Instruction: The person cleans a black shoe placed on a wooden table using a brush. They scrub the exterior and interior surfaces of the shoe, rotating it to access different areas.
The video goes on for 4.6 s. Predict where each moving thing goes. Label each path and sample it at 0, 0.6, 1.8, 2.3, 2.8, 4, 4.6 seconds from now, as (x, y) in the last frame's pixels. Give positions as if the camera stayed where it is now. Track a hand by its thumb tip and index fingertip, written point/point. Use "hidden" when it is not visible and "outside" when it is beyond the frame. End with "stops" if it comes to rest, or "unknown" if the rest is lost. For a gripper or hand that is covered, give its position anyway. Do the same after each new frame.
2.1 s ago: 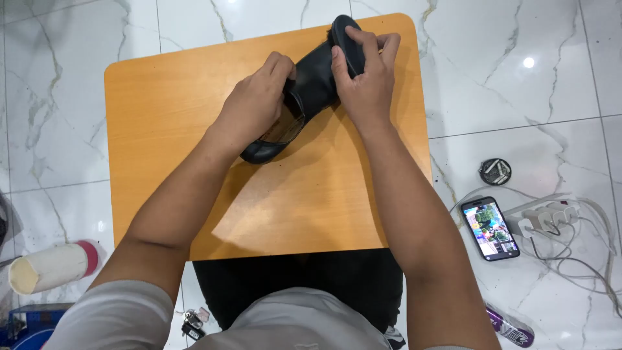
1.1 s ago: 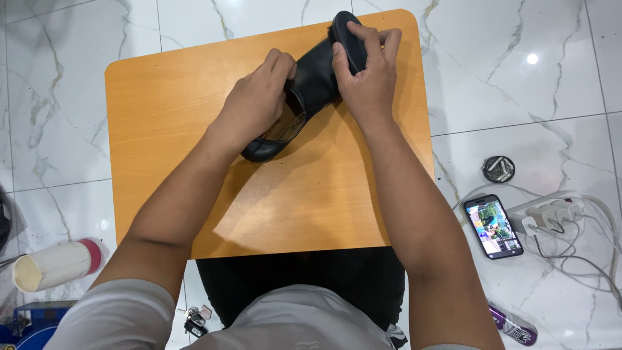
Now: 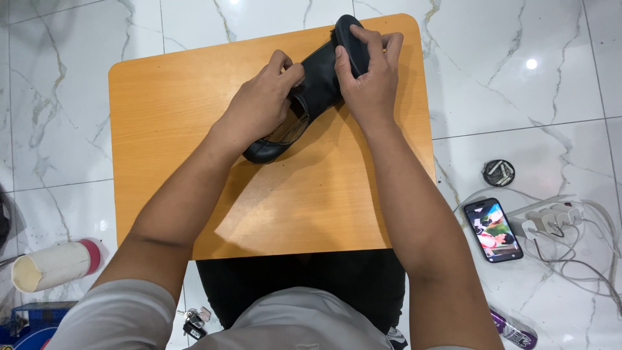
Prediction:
dark oval shoe brush: (352, 47) (349, 47) (347, 47) (333, 62) (356, 39) (331, 73) (347, 46)
right hand: (341, 50)/(352, 30) (337, 52)/(351, 30) (335, 52)/(346, 31) (320, 67)/(328, 51) (341, 43)/(354, 27) (319, 78)/(323, 63) (337, 49)/(349, 34)

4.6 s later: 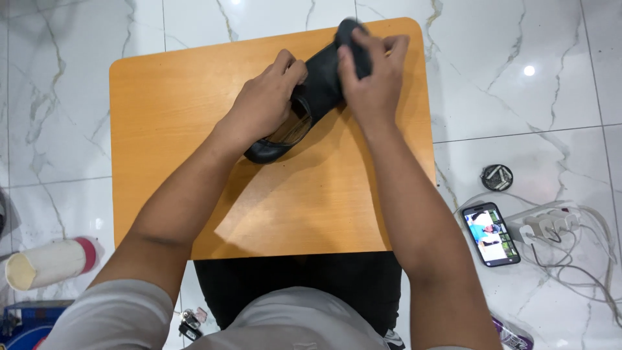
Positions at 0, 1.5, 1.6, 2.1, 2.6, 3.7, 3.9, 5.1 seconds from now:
black leather shoe: (308, 98) (306, 98) (309, 100) (311, 96) (314, 98) (302, 168) (301, 160) (305, 135)
dark oval shoe brush: (354, 49) (343, 66) (360, 47) (340, 73) (365, 47) (339, 137) (340, 122) (355, 77)
left hand: (285, 90)/(298, 80) (280, 94)/(297, 80) (280, 90)/(294, 81) (290, 85)/(300, 75) (291, 85)/(300, 77) (286, 159)/(294, 146) (285, 150)/(291, 136) (287, 125)/(296, 115)
right hand: (344, 52)/(355, 37) (338, 70)/(340, 54) (354, 49)/(364, 34) (331, 82)/(337, 63) (356, 51)/(366, 36) (327, 143)/(336, 130) (329, 129)/(338, 116) (345, 77)/(362, 62)

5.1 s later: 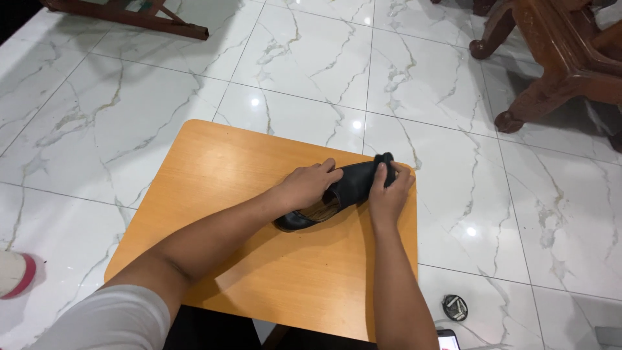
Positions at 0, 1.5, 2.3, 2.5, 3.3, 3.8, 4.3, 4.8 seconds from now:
dark oval shoe brush: (385, 170) (374, 184) (381, 173) (364, 193) (361, 189) (382, 172) (365, 188) (360, 182)
left hand: (323, 184)/(332, 180) (322, 185)/(335, 175) (323, 186)/(335, 177) (321, 186)/(335, 176) (320, 185)/(333, 173) (324, 184)/(337, 169) (318, 184)/(334, 169) (317, 180)/(331, 164)
right hand: (381, 167)/(391, 164) (377, 177)/(382, 176) (377, 171)/(386, 167) (358, 188)/(366, 181) (355, 187)/(363, 178) (373, 169)/(383, 168) (355, 184)/(362, 180) (350, 183)/(357, 176)

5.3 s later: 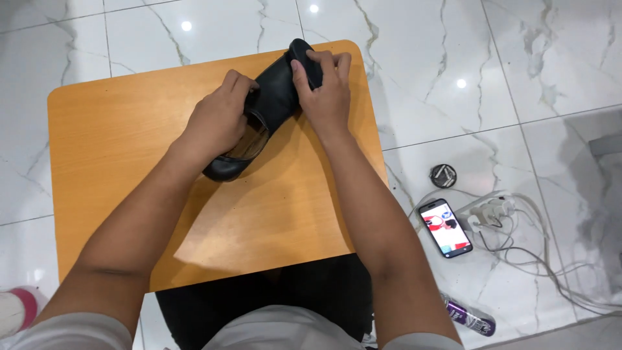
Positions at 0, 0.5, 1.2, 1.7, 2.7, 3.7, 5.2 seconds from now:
dark oval shoe brush: (306, 64) (300, 97) (300, 73) (304, 68) (302, 77) (293, 84) (298, 81)
left hand: (233, 112)/(250, 87) (245, 106)/(263, 82) (234, 105)/(251, 84) (234, 106)/(246, 90) (230, 106)/(247, 88) (234, 111)/(248, 91) (231, 109)/(247, 94)
right hand: (295, 67)/(309, 57) (288, 100)/(296, 90) (288, 78)/(305, 67) (293, 70)/(309, 57) (291, 77)/(304, 67) (282, 86)/(295, 73) (291, 79)/(301, 68)

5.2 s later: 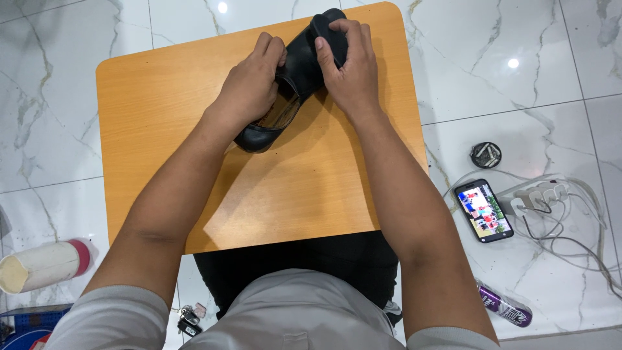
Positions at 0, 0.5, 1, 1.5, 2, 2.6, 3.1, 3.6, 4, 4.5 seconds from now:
dark oval shoe brush: (329, 42) (330, 40) (330, 40) (333, 38) (322, 50) (318, 58) (331, 53) (318, 58) (306, 69) (316, 52)
left hand: (262, 78)/(277, 61) (264, 79)/(278, 62) (267, 75)/(280, 65) (262, 79)/(278, 61) (263, 77)/(280, 60) (263, 79)/(280, 58) (264, 80)/(281, 57) (268, 82)/(281, 54) (268, 81)/(280, 51) (269, 82)/(293, 55)
right hand: (322, 40)/(333, 27) (321, 39)/(334, 24) (321, 39)/(334, 25) (321, 40)/(336, 25) (312, 53)/(320, 35) (307, 63)/(315, 43) (317, 56)/(327, 38) (303, 64)/(313, 44) (294, 78)/(300, 57) (310, 60)/(313, 39)

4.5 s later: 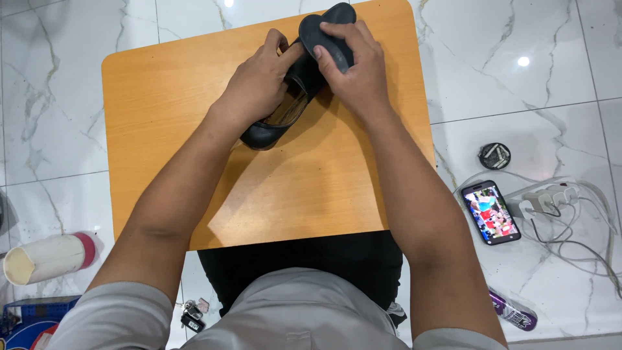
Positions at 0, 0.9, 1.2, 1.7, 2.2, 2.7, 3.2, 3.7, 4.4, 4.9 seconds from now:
dark oval shoe brush: (325, 44) (328, 43) (323, 47) (330, 44) (311, 59) (337, 41) (322, 49) (327, 48) (333, 47) (345, 32)
left hand: (276, 75)/(301, 47) (276, 74)/(300, 46) (280, 73)/(294, 54) (273, 73)/(302, 41) (284, 73)/(282, 75) (275, 73)/(307, 39) (278, 77)/(300, 43) (279, 75)/(300, 49) (278, 74)/(288, 51) (277, 73)/(285, 53)
right hand: (318, 52)/(322, 30) (313, 54)/(325, 27) (309, 61)/(320, 32) (313, 54)/(327, 27) (300, 74)/(309, 44) (324, 51)/(336, 30) (309, 63)/(322, 35) (316, 60)/(325, 33) (322, 59)/(331, 33) (339, 39)/(352, 9)

